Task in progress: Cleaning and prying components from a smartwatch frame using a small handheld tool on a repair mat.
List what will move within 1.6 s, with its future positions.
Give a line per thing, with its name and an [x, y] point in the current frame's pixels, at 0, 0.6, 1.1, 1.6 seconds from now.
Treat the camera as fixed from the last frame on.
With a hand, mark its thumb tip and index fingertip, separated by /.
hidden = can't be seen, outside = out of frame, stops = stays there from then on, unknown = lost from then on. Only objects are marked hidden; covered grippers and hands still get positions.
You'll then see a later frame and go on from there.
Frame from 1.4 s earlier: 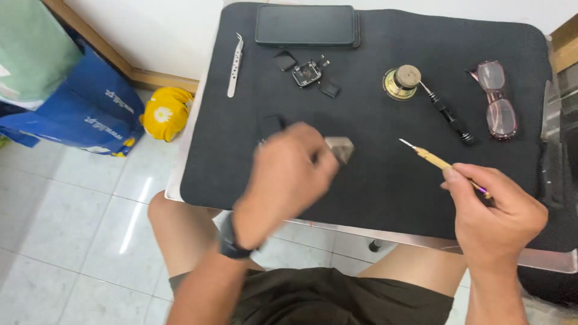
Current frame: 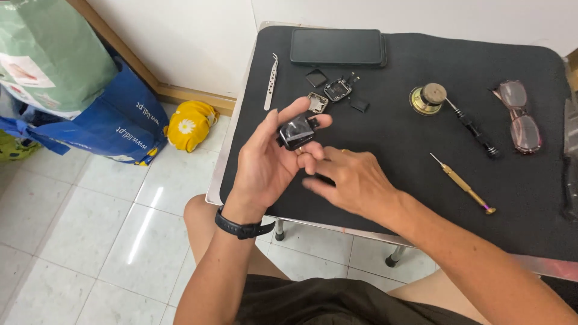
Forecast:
black smartwatch body: [296, 132] [272, 122] [323, 124] [456, 90]
small black rectangular component: hidden [333, 132] [354, 107] hidden
left hand: [274, 115]/[308, 100] [257, 108]/[281, 91] [332, 139]/[330, 95] [449, 120]/[473, 52]
right hand: [308, 180]/[313, 167] [340, 128]/[334, 121] [371, 107]/[366, 96] [460, 105]/[457, 76]

